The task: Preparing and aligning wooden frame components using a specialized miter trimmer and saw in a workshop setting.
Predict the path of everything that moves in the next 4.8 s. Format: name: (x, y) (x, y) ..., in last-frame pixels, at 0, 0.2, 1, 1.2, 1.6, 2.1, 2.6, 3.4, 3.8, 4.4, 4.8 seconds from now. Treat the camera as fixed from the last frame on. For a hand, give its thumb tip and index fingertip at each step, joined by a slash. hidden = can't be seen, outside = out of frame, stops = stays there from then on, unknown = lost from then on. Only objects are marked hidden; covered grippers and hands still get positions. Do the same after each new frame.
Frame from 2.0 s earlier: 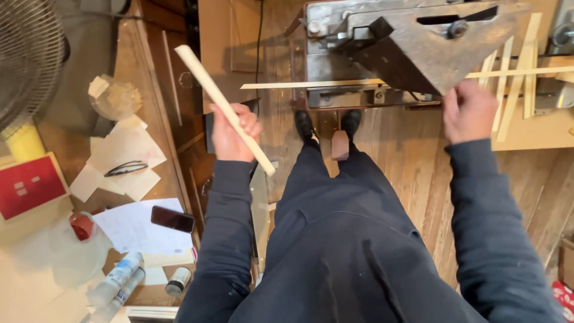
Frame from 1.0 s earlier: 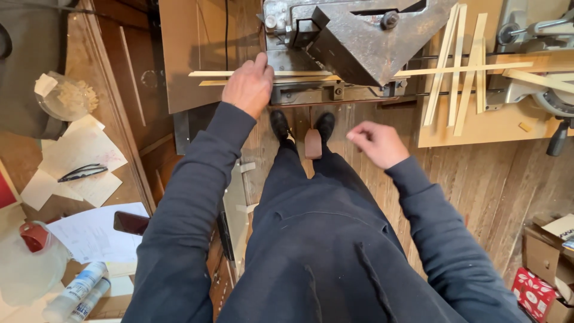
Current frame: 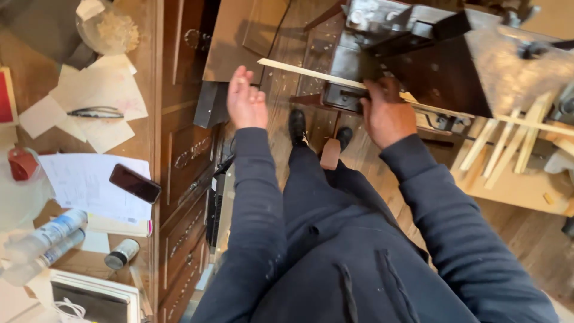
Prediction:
short mitered wooden strip: (327, 78) (321, 80) (325, 83) (326, 83) (325, 82) (331, 84) (336, 75) (359, 72) (355, 72) (344, 71) (332, 68)
left hand: (243, 78)/(242, 68) (256, 73)/(254, 59) (269, 73)/(267, 61) (268, 73)/(265, 64) (267, 70)/(264, 64) (256, 70)/(254, 62) (346, 79)/(355, 75) (361, 74)/(359, 68) (345, 62)/(353, 53) (370, 62)/(369, 56) (362, 65)/(362, 57)
right hand: (364, 103)/(366, 83) (362, 103)/(363, 87) (355, 103)/(357, 90) (354, 104)/(357, 90) (357, 106)/(358, 90) (366, 113)/(370, 88) (371, 106)/(378, 82) (377, 98)/(381, 74) (380, 100)/(388, 72) (380, 103)/(382, 77) (373, 109)/(378, 80)

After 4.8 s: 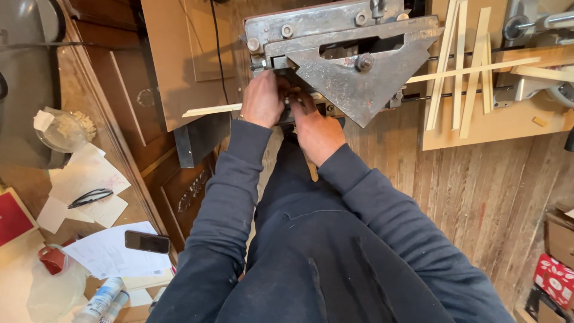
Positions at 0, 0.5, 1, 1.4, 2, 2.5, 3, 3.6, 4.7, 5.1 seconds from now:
left hand: (279, 89)/(277, 83) (277, 88)/(277, 84) (279, 91)/(281, 88) (283, 94)/(284, 90) (280, 91)/(278, 87) (283, 98)/(280, 93) (280, 90)/(282, 81) (278, 91)/(278, 85) (283, 97)/(289, 92) (282, 97)/(297, 92)
right hand: (301, 128)/(295, 101) (305, 127)/(295, 100) (305, 127)/(295, 100) (304, 125)/(295, 102) (304, 126)/(295, 102) (305, 126)/(297, 103) (305, 122)/(296, 101) (306, 131)/(296, 101) (308, 143)/(299, 120) (340, 174)/(346, 173)

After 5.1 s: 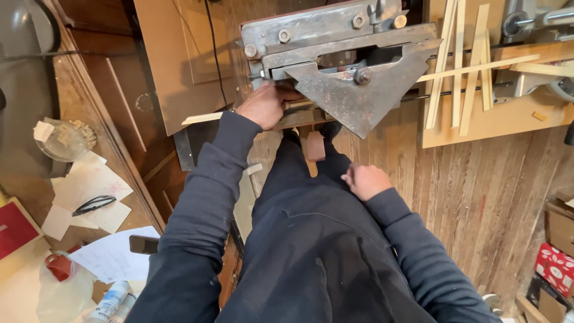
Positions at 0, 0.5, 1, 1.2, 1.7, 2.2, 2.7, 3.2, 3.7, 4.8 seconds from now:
right hand: (344, 176)/(350, 175) (368, 165)/(365, 158) (382, 91)/(380, 79) (372, 88)/(373, 77) (366, 98)/(366, 82) (375, 97)/(371, 85) (364, 99)/(362, 83) (363, 98)/(362, 86) (358, 98)/(358, 84) (355, 103)/(356, 81)

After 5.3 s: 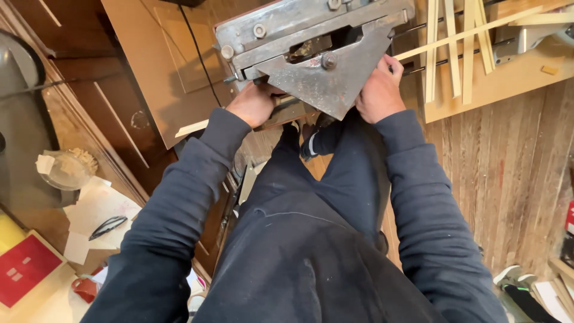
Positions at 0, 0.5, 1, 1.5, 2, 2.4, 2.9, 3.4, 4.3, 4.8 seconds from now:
left hand: (274, 98)/(285, 92) (275, 97)/(289, 90) (276, 99)/(290, 93) (277, 97)/(291, 91) (278, 98)/(282, 89) (270, 105)/(278, 95) (267, 105)/(275, 94) (265, 109)/(271, 100) (279, 100)/(289, 93) (276, 97)/(293, 90)

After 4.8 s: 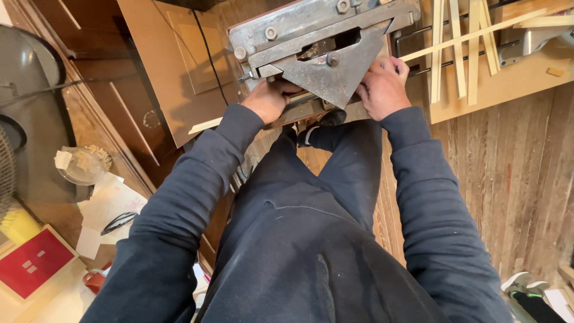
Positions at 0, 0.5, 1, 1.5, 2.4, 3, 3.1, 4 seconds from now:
long wooden molding strip: (407, 57) (408, 57) (407, 61) (416, 58) (419, 58) (413, 55) (411, 57) (447, 76)
right hand: (357, 88)/(353, 82) (359, 86)/(355, 80) (356, 94)/(353, 82) (370, 86)/(358, 78) (352, 71)/(361, 59) (357, 75)/(361, 69) (355, 80)/(360, 75) (352, 104)/(375, 87)

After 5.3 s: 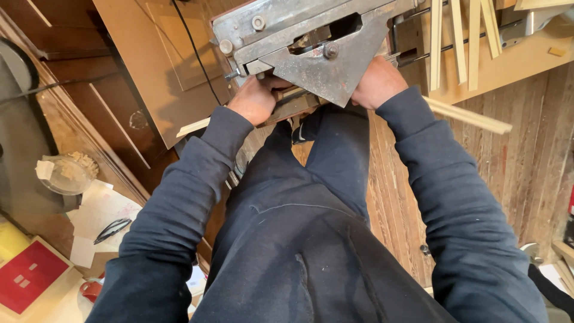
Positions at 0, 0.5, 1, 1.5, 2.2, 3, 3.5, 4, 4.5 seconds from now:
short mitered wooden strip: (244, 109) (245, 109) (244, 108) (243, 107) (245, 107) (247, 106) (247, 107) (248, 104) (231, 114)
long wooden molding strip: (430, 105) (441, 98) (426, 120) stops
left hand: (280, 94)/(290, 84) (279, 93)/(290, 84) (280, 94)/(289, 85) (281, 94)/(289, 85) (281, 92)/(291, 82) (281, 91)/(292, 83) (281, 90)/(292, 83) (280, 88)/(291, 80) (262, 104)/(271, 93)
right hand: (345, 84)/(344, 78) (356, 81)/(368, 79) (357, 83)/(364, 71) (353, 81)/(358, 66) (355, 81)/(358, 65) (350, 78)/(358, 51) (349, 78)/(360, 55) (350, 74)/(363, 52) (355, 85)/(364, 76)

